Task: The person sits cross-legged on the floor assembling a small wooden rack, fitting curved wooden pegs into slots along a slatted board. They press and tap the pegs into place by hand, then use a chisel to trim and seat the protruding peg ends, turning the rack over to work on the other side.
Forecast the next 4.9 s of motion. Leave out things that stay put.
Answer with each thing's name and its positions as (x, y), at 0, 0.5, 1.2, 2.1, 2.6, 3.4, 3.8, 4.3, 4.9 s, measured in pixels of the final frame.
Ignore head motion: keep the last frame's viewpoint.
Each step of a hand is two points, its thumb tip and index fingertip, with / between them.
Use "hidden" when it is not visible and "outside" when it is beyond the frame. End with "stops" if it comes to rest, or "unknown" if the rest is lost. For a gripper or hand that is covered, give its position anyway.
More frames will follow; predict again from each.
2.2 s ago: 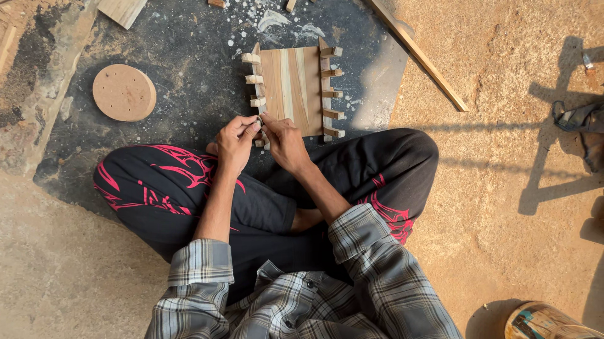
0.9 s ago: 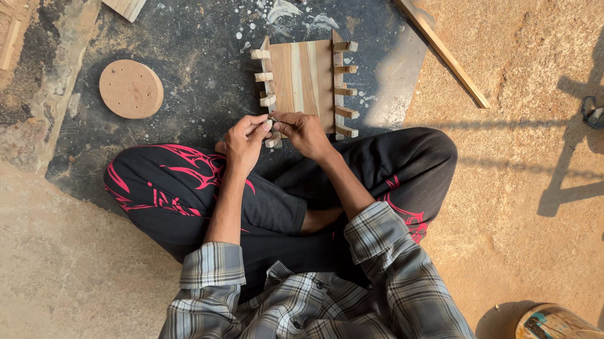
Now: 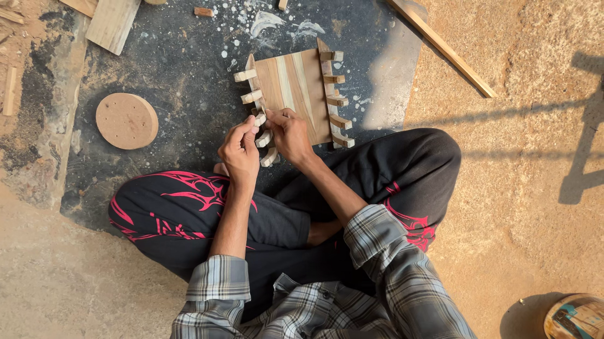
small folded piece of sandpaper: (265, 114) (263, 118) (268, 115) (277, 105) (267, 119) stops
left hand: (252, 124)/(252, 117) (253, 126)/(252, 123) (252, 124)/(249, 115) (258, 120)/(255, 110) (258, 122)/(256, 114) (257, 130)/(257, 124) (258, 131)/(258, 125) (257, 132)/(259, 127) (259, 134)/(259, 133)
right hand: (267, 123)/(262, 113) (266, 128)/(261, 120) (268, 113)/(264, 111) (273, 104)/(277, 91) (270, 124)/(265, 109) (277, 127)/(267, 116) stops

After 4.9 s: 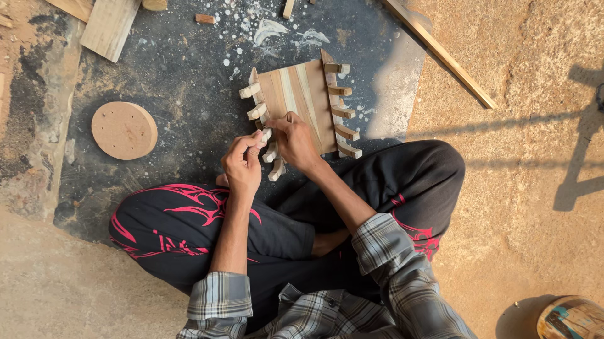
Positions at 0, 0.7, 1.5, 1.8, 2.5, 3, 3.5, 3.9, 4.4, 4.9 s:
wooden rack with curved pegs: (297, 111) (299, 112) (297, 111) (291, 110) (298, 107) (286, 85) (299, 92) (301, 96) (302, 119) (304, 119)
small folded piece of sandpaper: (268, 123) (270, 122) (286, 105) (273, 113) (286, 135) (285, 152) (281, 132) (283, 129) (310, 112) (304, 125)
left hand: (260, 140)/(260, 140) (258, 136)/(257, 136) (249, 132)/(239, 118) (238, 139)/(230, 130) (250, 167)/(240, 166) (279, 156)/(266, 144) (280, 143)/(270, 131) (284, 141)/(272, 129) (297, 137)/(286, 128) (304, 139)/(292, 130)
right hand: (276, 131)/(265, 124) (272, 128)/(267, 125) (289, 108)/(288, 96) (279, 117)/(278, 107) (293, 137)/(289, 129) (288, 155)/(283, 141) (294, 143)/(281, 131) (294, 135)/(280, 126) (312, 114)/(307, 107) (306, 129)/(301, 124)

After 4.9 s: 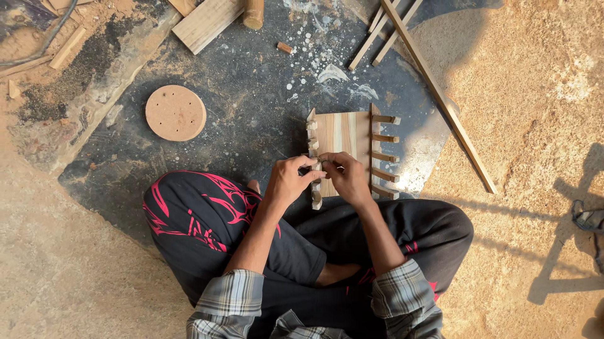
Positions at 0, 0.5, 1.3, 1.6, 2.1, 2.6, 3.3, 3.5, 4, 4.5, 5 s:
small folded piece of sandpaper: (323, 161) (331, 173) (340, 167) (345, 166) stops
wide chisel with wooden handle: (253, 11) outside (366, 157) (355, 192) (337, 189) (334, 188) (346, 171) (343, 176) (342, 172) (341, 173) (350, 172)
left hand: (323, 173)/(314, 162) (267, 33)/(238, 12) (339, 229)/(329, 201) (307, 170)/(293, 139) (304, 157)/(295, 125) (304, 157)/(296, 126) (300, 157)/(291, 126) (301, 158)/(294, 126) stops
right hand: (326, 165)/(322, 159) (335, 172)/(332, 166) (333, 194)/(324, 172) (346, 222)/(338, 216) (331, 226)/(323, 218) (329, 225)/(323, 218) (341, 218)/(343, 192) (341, 219)/(349, 191) (338, 215)/(350, 189) (336, 217)/(350, 190) (342, 219)/(358, 194)

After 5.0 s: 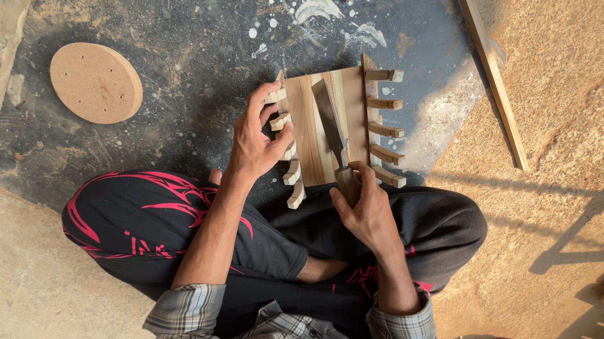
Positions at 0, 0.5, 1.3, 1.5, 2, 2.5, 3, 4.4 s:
wide chisel with wooden handle: (340, 155) (328, 165) (322, 162) stops
left hand: (288, 124)/(276, 85) (289, 120)/(277, 81) (281, 115)/(266, 74) stops
right hand: (334, 194)/(354, 164) (330, 196)/(350, 167) (323, 198)/(333, 162) (324, 197)/(333, 161) (320, 197)/(331, 160) (320, 199)/(330, 164) (317, 193)/(329, 159) (317, 194)/(328, 160)

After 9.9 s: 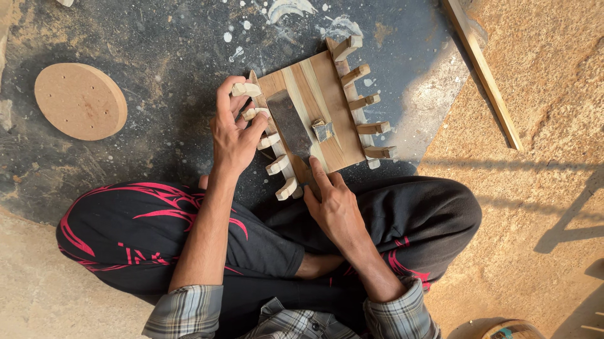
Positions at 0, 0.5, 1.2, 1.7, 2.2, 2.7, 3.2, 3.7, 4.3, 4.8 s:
wide chisel with wooden handle: (306, 156) (305, 155) (303, 149) (302, 147) (306, 151) (305, 148) (302, 143) (305, 150) (309, 151) (310, 162)
right hand: (308, 189)/(315, 155) (308, 187)/(316, 153) (306, 181)/(314, 149) (307, 179)/(314, 146) (309, 179)/(315, 145) (308, 177)/(315, 143) (307, 178)/(314, 144) (303, 177)/(310, 141) (313, 182)/(320, 147) (313, 192)/(320, 157)

